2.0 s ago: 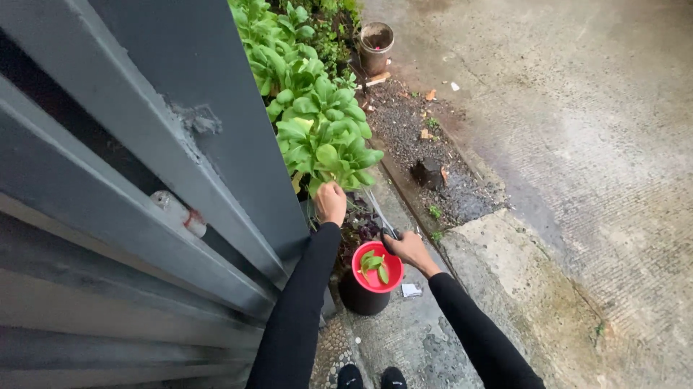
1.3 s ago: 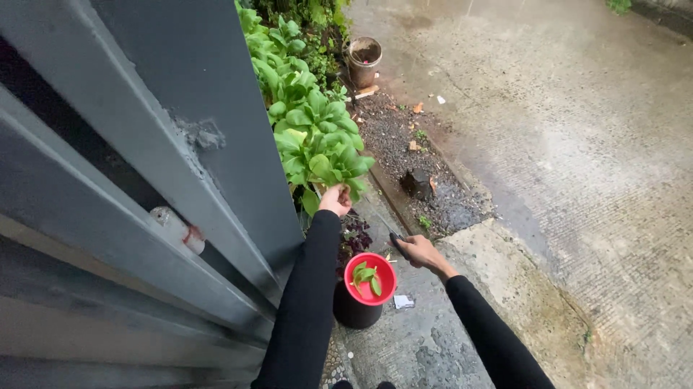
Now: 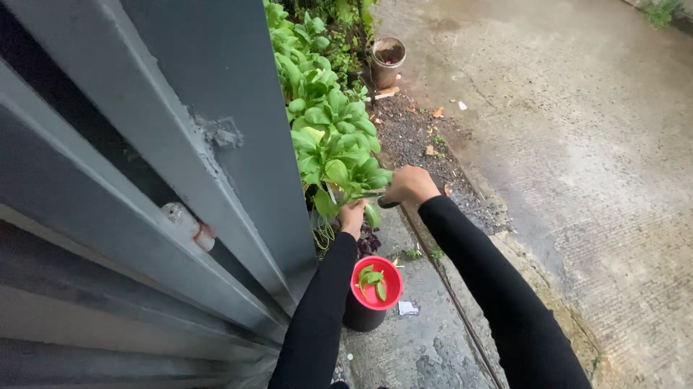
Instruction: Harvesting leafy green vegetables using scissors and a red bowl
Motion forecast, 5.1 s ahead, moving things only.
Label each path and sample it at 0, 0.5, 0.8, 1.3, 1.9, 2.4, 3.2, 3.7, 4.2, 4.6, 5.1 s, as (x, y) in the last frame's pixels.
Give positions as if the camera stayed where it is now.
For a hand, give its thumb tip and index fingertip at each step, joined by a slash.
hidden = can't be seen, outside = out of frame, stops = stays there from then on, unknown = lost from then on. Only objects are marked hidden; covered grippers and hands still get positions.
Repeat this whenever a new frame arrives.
black-handled scissors: (379, 196) (378, 196) (380, 195) (393, 229) (355, 235) (352, 232) (342, 227) (345, 224) stops
left hand: (367, 198)/(369, 200) (372, 199)/(368, 200) (371, 198)/(369, 200) (324, 206)/(328, 210) (345, 187)/(340, 186) (344, 186)/(343, 189) (336, 185)/(337, 191) (336, 188)/(336, 192) (336, 186)/(337, 192) (338, 188)/(336, 191) (330, 187)/(334, 188)
right hand: (380, 198)/(397, 187) (379, 192)/(387, 184) (383, 187)/(387, 184) (393, 238)/(402, 241) (355, 231)/(346, 256) (348, 228)/(340, 248) (340, 221)/(320, 234) (342, 216)/(324, 236) (353, 216)/(346, 239) (355, 214)/(344, 240) (348, 216)/(340, 237)

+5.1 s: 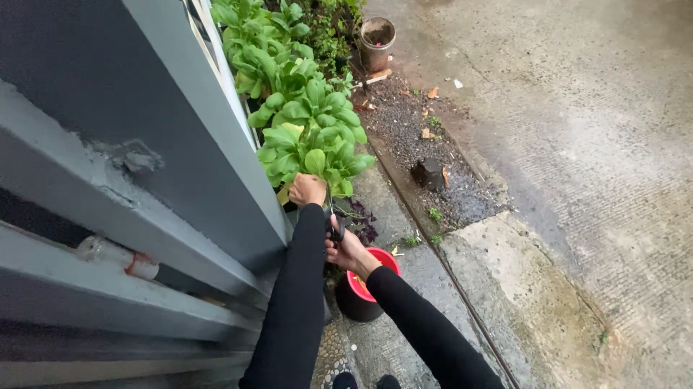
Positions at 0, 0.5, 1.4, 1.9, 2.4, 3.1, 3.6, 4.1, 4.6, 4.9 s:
black-handled scissors: (332, 218) (337, 231) (403, 261) (393, 269) (394, 248) (368, 219) (371, 222) (361, 216) (357, 218) (349, 217)
round light green leaf: (315, 161) (306, 170) (373, 253) (372, 262) (385, 272) stops
left hand: (313, 183)/(317, 185) (316, 183)/(317, 183) (374, 259)/(372, 258) (377, 265)/(378, 264) (363, 224)/(364, 223) (345, 176)/(333, 171) (341, 169)/(336, 161) (342, 165)/(327, 162) (344, 169)/(332, 161) (346, 166)/(334, 159)
right hand: (332, 213)/(325, 235) (331, 222)/(331, 241) (401, 260)/(404, 270) (393, 275)/(395, 285) (388, 254)/(393, 266) (366, 232)/(373, 243) (369, 235)/(376, 245) (356, 230)/(369, 244) (348, 214)/(355, 234) (338, 217)/(346, 236)

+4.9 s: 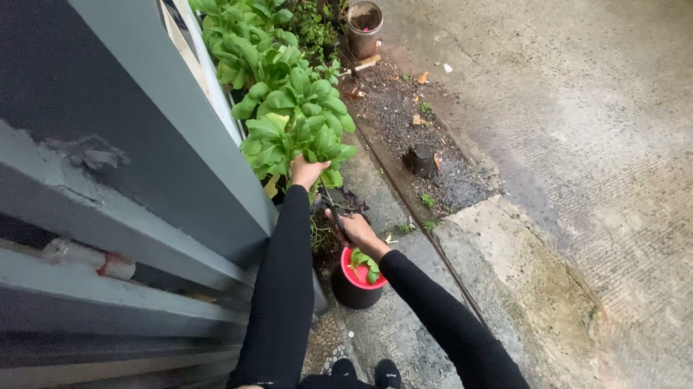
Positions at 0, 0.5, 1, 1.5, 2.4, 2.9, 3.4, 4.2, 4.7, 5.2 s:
black-handled scissors: (335, 213) (336, 217) (375, 185) (361, 159) (393, 209) (386, 237) (384, 221) (358, 203) (353, 193) (344, 186)
left hand: (330, 162)/(319, 155) (330, 164)/(315, 157) (335, 166)/(323, 156) (345, 171)/(334, 162) (347, 204)/(344, 209) (339, 220)/(339, 222) (307, 169)/(313, 166) (338, 167)/(325, 162) (332, 162)/(314, 157) (329, 161)/(317, 157)
right hand: (323, 213)/(333, 231) (331, 222)/(341, 239) (354, 198)/(359, 200) (344, 168)/(350, 172) (384, 222)/(385, 223) (382, 247)/(382, 250) (375, 228)/(387, 236) (363, 225)/(376, 209) (358, 214)/(372, 197) (352, 205)/(365, 188)

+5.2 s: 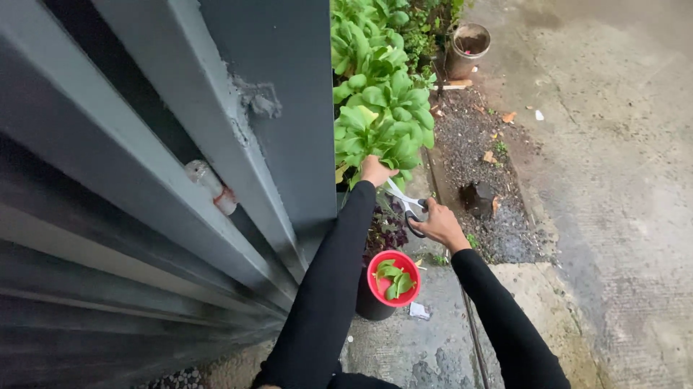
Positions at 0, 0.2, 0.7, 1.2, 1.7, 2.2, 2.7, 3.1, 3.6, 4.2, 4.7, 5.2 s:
broad green leaf: (384, 160) (383, 159) (379, 156) (377, 155) (377, 157) (374, 155) (373, 156) (371, 156) (371, 155) (370, 154) (362, 152) (357, 170)
left hand: (398, 171)/(387, 163) (400, 172)/(389, 163) (393, 166)/(380, 162) (388, 162)/(380, 158) (389, 165)/(379, 161) (389, 165)/(380, 160) (385, 161)/(377, 158) (383, 162)/(377, 158) (380, 161)/(374, 158) (386, 161)/(375, 159) (379, 158)/(363, 158) (372, 177)/(360, 176)
right hand: (407, 222)/(425, 211) (405, 219)/(423, 208) (403, 216)/(423, 203) (399, 217)/(419, 203) (394, 215)/(415, 206) (397, 207)/(419, 200) (398, 209)/(421, 201) (398, 209)/(421, 201) (399, 208)/(421, 198) (401, 208)/(418, 202) (401, 209)/(414, 211) (403, 227)/(413, 226)

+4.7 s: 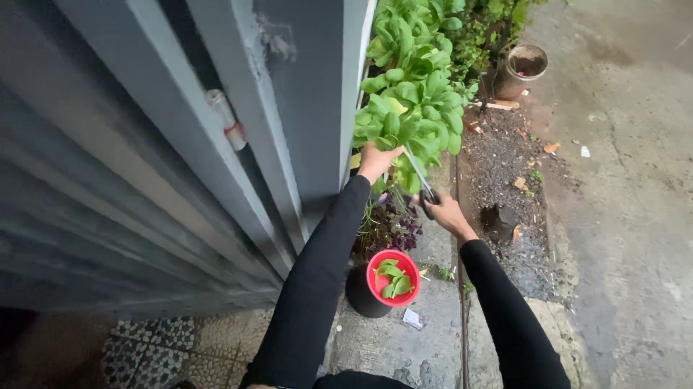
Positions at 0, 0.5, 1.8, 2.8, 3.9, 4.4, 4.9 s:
black-handled scissors: (423, 185) (420, 203) (418, 291) (355, 316) (350, 314) (395, 281) (421, 257)
broad green leaf: (387, 146) (378, 162) (387, 278) stops
small green leaf with stem: hidden hidden (344, 316) (335, 319) (337, 306) (380, 275) hidden
left hand: (399, 150)/(384, 149) (389, 167)/(378, 165) (403, 290)/(397, 287) (335, 323)/(337, 322) (335, 311)/(331, 311) (373, 280)/(369, 276) (384, 248)/(387, 251)
right hand: (409, 201)/(422, 207) (408, 220)/(418, 221) (412, 285)/(413, 290) (351, 329)/(354, 329) (349, 327)/(351, 327) (391, 292)/(393, 293) (411, 269)/(419, 273)

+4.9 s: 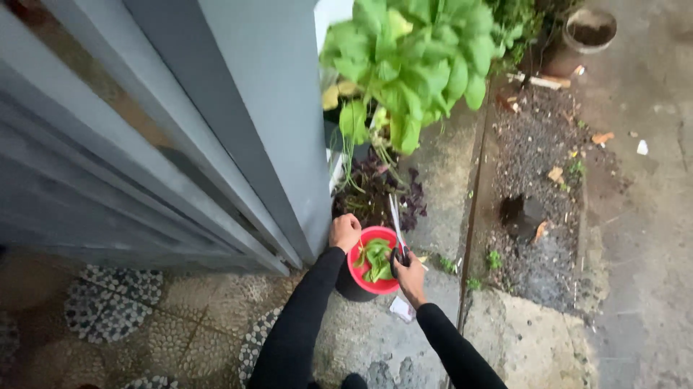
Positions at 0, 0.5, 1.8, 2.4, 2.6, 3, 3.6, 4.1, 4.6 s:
black-handled scissors: (398, 238) (433, 160) (427, 111) (415, 107) (415, 106) (419, 104) (420, 106) (434, 132) (460, 210)
green leaf with pale stalk: hidden hidden (345, 84) (335, 84) (334, 85) (337, 87) (345, 117) (332, 173) (362, 231)
left hand: (357, 221)/(360, 226) (341, 137)/(342, 144) (368, 107)/(357, 102) (353, 103)/(348, 103) (355, 104)/(350, 106) (357, 101)/(352, 101) (349, 108)/(352, 113) (339, 161)/(337, 163) (373, 224)/(363, 218)
right hand: (383, 250)/(394, 256) (414, 191)/(426, 194) (411, 104)/(423, 128) (402, 102)/(410, 119) (405, 102)/(410, 115) (409, 104)/(413, 115) (405, 104)/(423, 119) (431, 134)/(441, 148) (451, 217)/(461, 221)

